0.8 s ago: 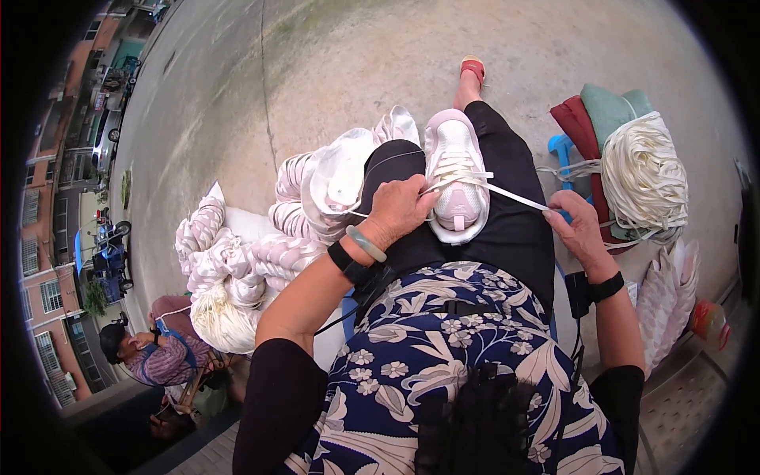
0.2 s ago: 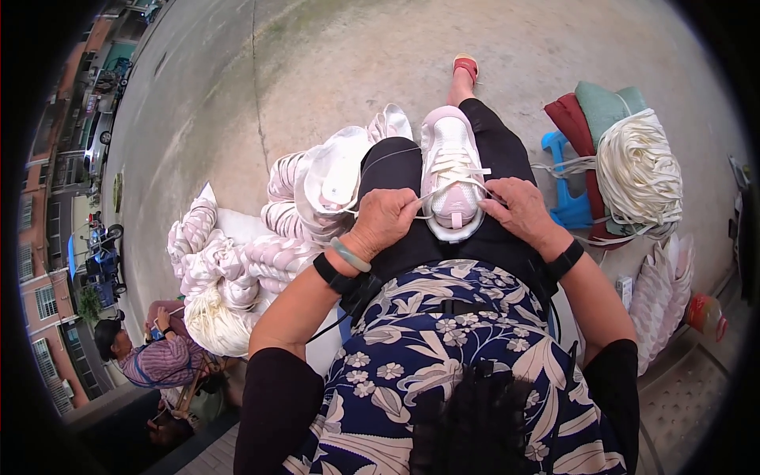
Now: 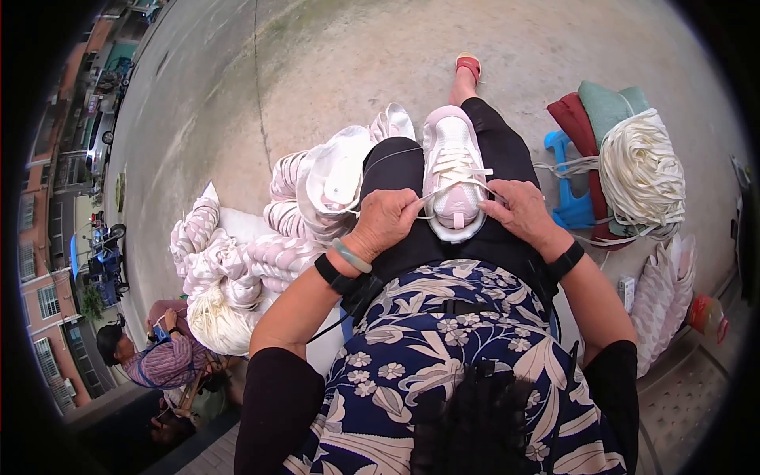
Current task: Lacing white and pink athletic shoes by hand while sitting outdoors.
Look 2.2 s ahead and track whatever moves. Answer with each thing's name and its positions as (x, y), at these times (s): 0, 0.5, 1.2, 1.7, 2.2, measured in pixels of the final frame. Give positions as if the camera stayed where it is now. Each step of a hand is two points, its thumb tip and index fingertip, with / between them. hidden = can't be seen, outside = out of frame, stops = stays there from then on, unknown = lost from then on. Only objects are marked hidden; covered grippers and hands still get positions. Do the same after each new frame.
white shoelace: (456, 180) (455, 181) (443, 182) stops
left hand: (419, 203)/(412, 209) (424, 205)/(414, 212) (380, 203)/(372, 212) (360, 214)/(351, 222) (367, 214)/(358, 223)

